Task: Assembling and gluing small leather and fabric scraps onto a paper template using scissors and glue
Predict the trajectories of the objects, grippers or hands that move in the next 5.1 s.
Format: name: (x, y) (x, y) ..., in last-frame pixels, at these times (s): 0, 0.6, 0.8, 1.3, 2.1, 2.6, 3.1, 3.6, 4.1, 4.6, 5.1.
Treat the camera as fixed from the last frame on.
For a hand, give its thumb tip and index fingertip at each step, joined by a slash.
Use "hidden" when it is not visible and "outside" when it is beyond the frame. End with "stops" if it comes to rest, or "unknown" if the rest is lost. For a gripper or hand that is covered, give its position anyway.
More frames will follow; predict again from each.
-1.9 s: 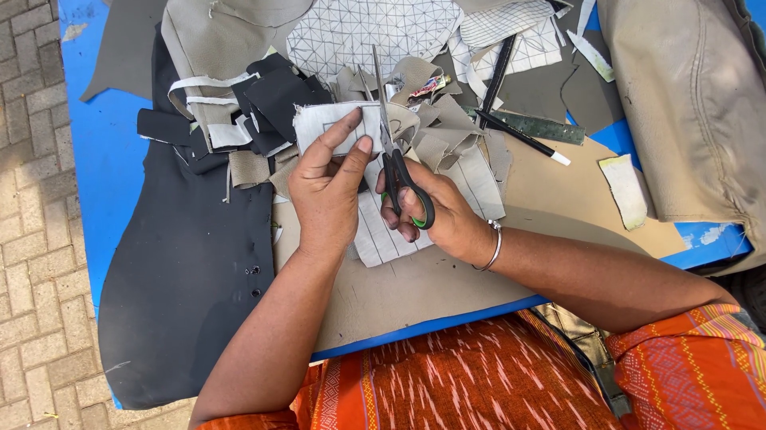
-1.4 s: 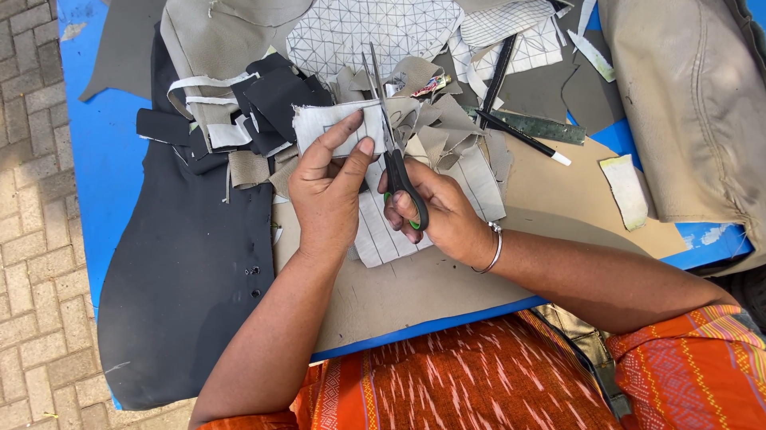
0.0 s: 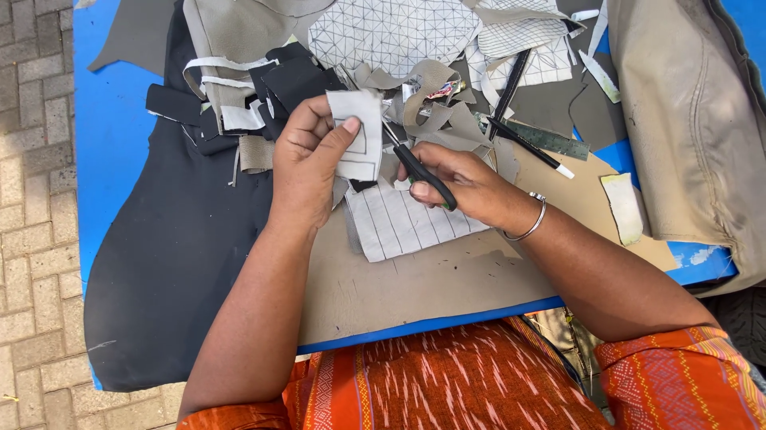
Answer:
black and green scissors: (397, 146) (366, 149) (367, 144) (369, 146) (408, 112) (414, 82) (433, 21) (440, 41) (457, 81) stops
small grey leather piece with white backing: (358, 134) (342, 125) (348, 128) (351, 130) (353, 132) (320, 108) (398, 166) (417, 165) (411, 165) stops
glue tube: (443, 91) (443, 91) (443, 91) (443, 91) (443, 91) (443, 91) (443, 91) (426, 78) (425, 146) (420, 145) (433, 143)
bunch of grey leather scraps: (438, 115) (438, 115) (438, 115) (438, 115) (438, 115) (400, 117) hidden hidden hidden hidden hidden
left hand: (357, 119)/(350, 101) (337, 105)/(338, 105) (346, 110)/(345, 112) (350, 114)/(347, 115) (352, 117)/(350, 116) (314, 108)/(272, 75) (395, 177)/(402, 153) (420, 206)/(420, 176) (424, 212)/(423, 177) stops
right hand: (410, 186)/(400, 177) (404, 199)/(395, 178) (410, 193)/(403, 181) (409, 195)/(404, 185) (423, 162)/(419, 141) (453, 116)/(436, 75) (446, 41)/(470, 33) (456, 78)/(452, 78) (418, 140)/(411, 132) (411, 140)/(407, 129) (422, 132)/(424, 125)

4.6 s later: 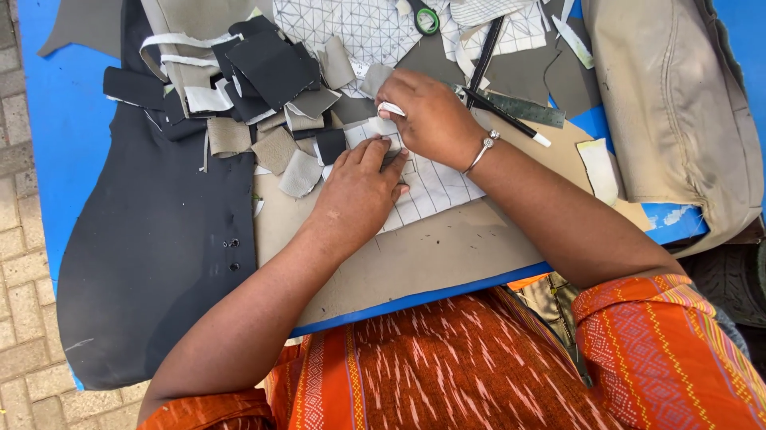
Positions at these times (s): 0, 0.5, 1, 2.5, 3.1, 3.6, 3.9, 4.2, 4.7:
small grey leather piece with white backing: (383, 136) (386, 135) (385, 134) (389, 156) (386, 152) (393, 150) (394, 153) (395, 151) (398, 136)
glue tube: (391, 110) (406, 109) (404, 108) (406, 150) (401, 158) (409, 146) (407, 139) (404, 131) (425, 104)
left hand: (404, 190)/(402, 152) (405, 188)/(402, 150) (405, 189)/(403, 151) (379, 164)/(382, 113) (378, 160)/(383, 121) (383, 171)/(383, 129) (385, 171)/(382, 125) (386, 170)/(382, 119) (383, 168)/(386, 134)
right hand: (387, 113)/(383, 101) (398, 104)/(399, 97) (398, 103)/(401, 96) (395, 148)/(397, 142) (399, 158)/(391, 149) (432, 145)/(414, 139) (403, 140)/(404, 129) (396, 132)/(400, 125) (459, 112)/(413, 62)

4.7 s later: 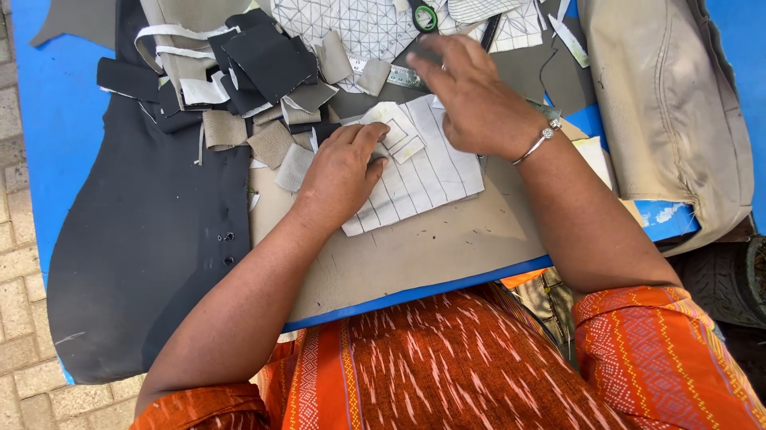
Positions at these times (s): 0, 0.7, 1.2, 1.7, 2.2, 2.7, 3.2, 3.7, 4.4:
small grey leather piece with white backing: (396, 133) (394, 131) (379, 113) (365, 118) (374, 118) (381, 125) (381, 126) (384, 129) (387, 134)
glue tube: (423, 102) (451, 68) stops
left hand: (380, 165)/(384, 131) (381, 152)/(382, 126) (401, 154)/(379, 126) (383, 132)/(372, 109) (375, 128)/(369, 107) (385, 133)/(380, 111) (384, 134)/(382, 121) (342, 103)/(388, 127) (378, 127)/(376, 119)
right hand: (456, 110)/(411, 59) (417, 166)/(395, 115) (399, 113)/(400, 105) (386, 132)/(387, 97) (389, 123)/(393, 90) (389, 117)/(388, 106) (385, 125)/(388, 108) (391, 117)/(393, 115) (390, 126)/(393, 118)

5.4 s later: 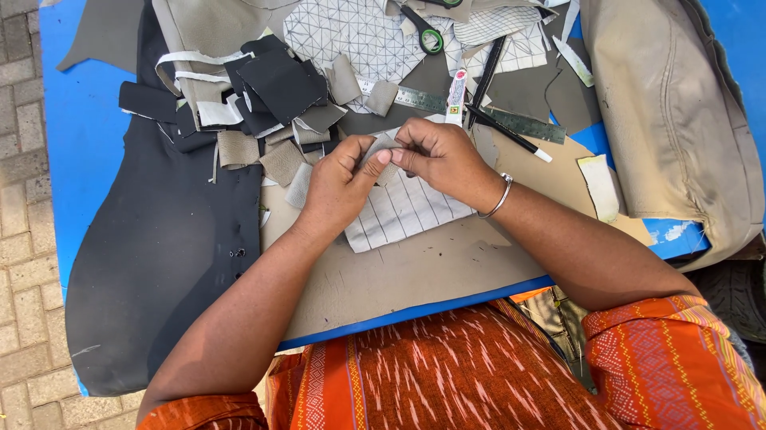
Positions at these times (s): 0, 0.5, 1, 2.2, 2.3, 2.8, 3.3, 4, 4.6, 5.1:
black and green scissors: (413, 17) (413, 17) (413, 17) (413, 17) outside (387, 3) (302, 161) (291, 162) (294, 158) (294, 155)
small grey leather piece with white backing: (382, 148) (381, 147) (387, 149) (269, 112) stops
rounded grid-marked leather piece: (494, 24) (494, 24) (494, 24) (360, 122) (363, 120) (327, 81) (263, 52) (294, 61) (310, 71) (318, 72)
left hand: (386, 151)/(381, 157) (389, 159)/(383, 152) (383, 155)/(380, 158) (354, 153)/(357, 107) (359, 152)/(356, 106) (334, 128)/(301, 72) (283, 100)/(222, 53) (308, 111)/(258, 59) (322, 119)/(278, 63) (334, 123)/(289, 64)
right hand: (391, 151)/(401, 155) (396, 142)/(407, 155) (433, 87)/(440, 66) (442, 52)/(444, 14) (438, 43)/outside (437, 65)/(415, 31) (368, 202)/(356, 176) (360, 186)/(359, 182) (360, 183)/(358, 179) (362, 177)/(361, 178)

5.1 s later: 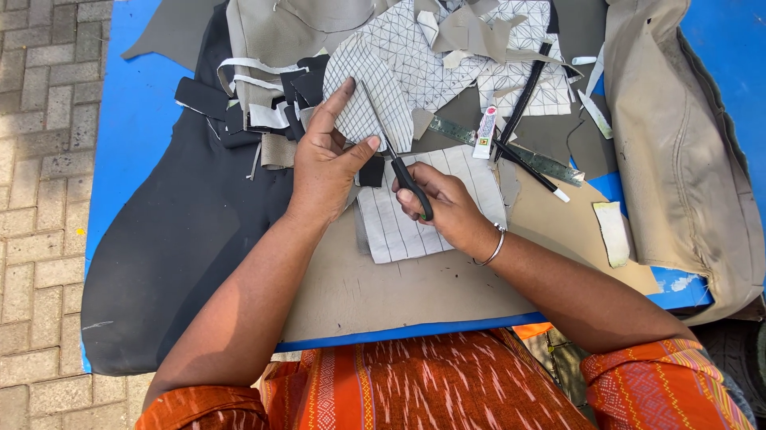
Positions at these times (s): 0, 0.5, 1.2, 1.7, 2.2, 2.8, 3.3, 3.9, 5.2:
black and green scissors: (393, 155) (395, 155) (393, 162) (393, 156) (396, 155) (406, 146) (411, 146) (412, 144) (442, 113)
rounded grid-marked leather piece: (366, 93) (369, 95) (373, 115) (379, 128) (378, 150) (382, 162) (384, 168) (385, 174) (399, 184)
left hand: (379, 140)/(348, 83) (376, 143)/(352, 88) (362, 129)/(347, 115) (376, 137)/(364, 121) (383, 145)/(373, 125) (390, 157)/(385, 125) (393, 164)/(392, 129) (396, 169)/(396, 133) (399, 177)/(406, 150)
right hand: (400, 192)/(396, 194) (399, 194)/(396, 191) (396, 203)/(394, 195) (401, 196)/(397, 197) (404, 195)/(401, 194) (409, 186)/(404, 185) (411, 182)/(405, 183) (410, 180)/(407, 179) (425, 164)/(452, 102)

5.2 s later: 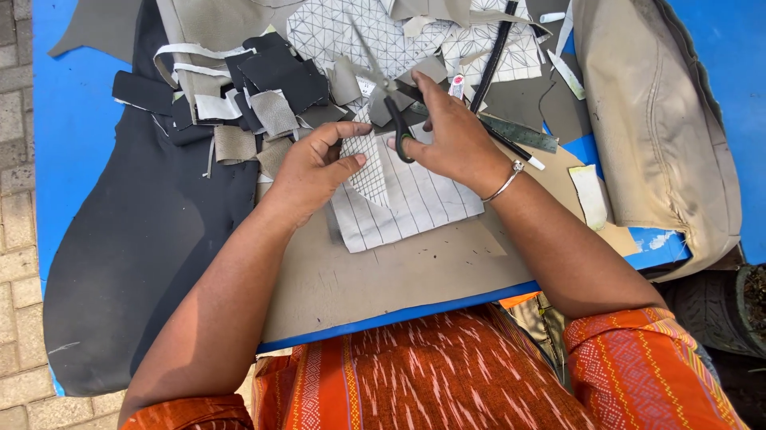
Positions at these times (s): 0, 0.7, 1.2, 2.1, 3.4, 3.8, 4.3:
black and green scissors: (389, 86) (363, 102) stops
glue tube: (456, 87) (446, 110) (450, 100) (420, 130) (413, 193) (414, 167) (414, 162)
rounded grid-marked leather piece: (365, 167) (384, 175) (387, 200) (405, 179) (400, 167) (401, 187) (397, 169)
left hand: (364, 159)/(369, 130) (363, 168)/(382, 144) (389, 193)/(398, 164) (402, 187)/(397, 164) (385, 171)/(389, 171) (379, 179)/(388, 140) (377, 183)/(384, 144)
right hand: (391, 143)/(414, 72) (468, 94)/(462, 93) (424, 106)/(429, 101) (408, 132)/(409, 123) (409, 195)/(395, 193) (396, 166)/(401, 162) (404, 159)/(404, 152)

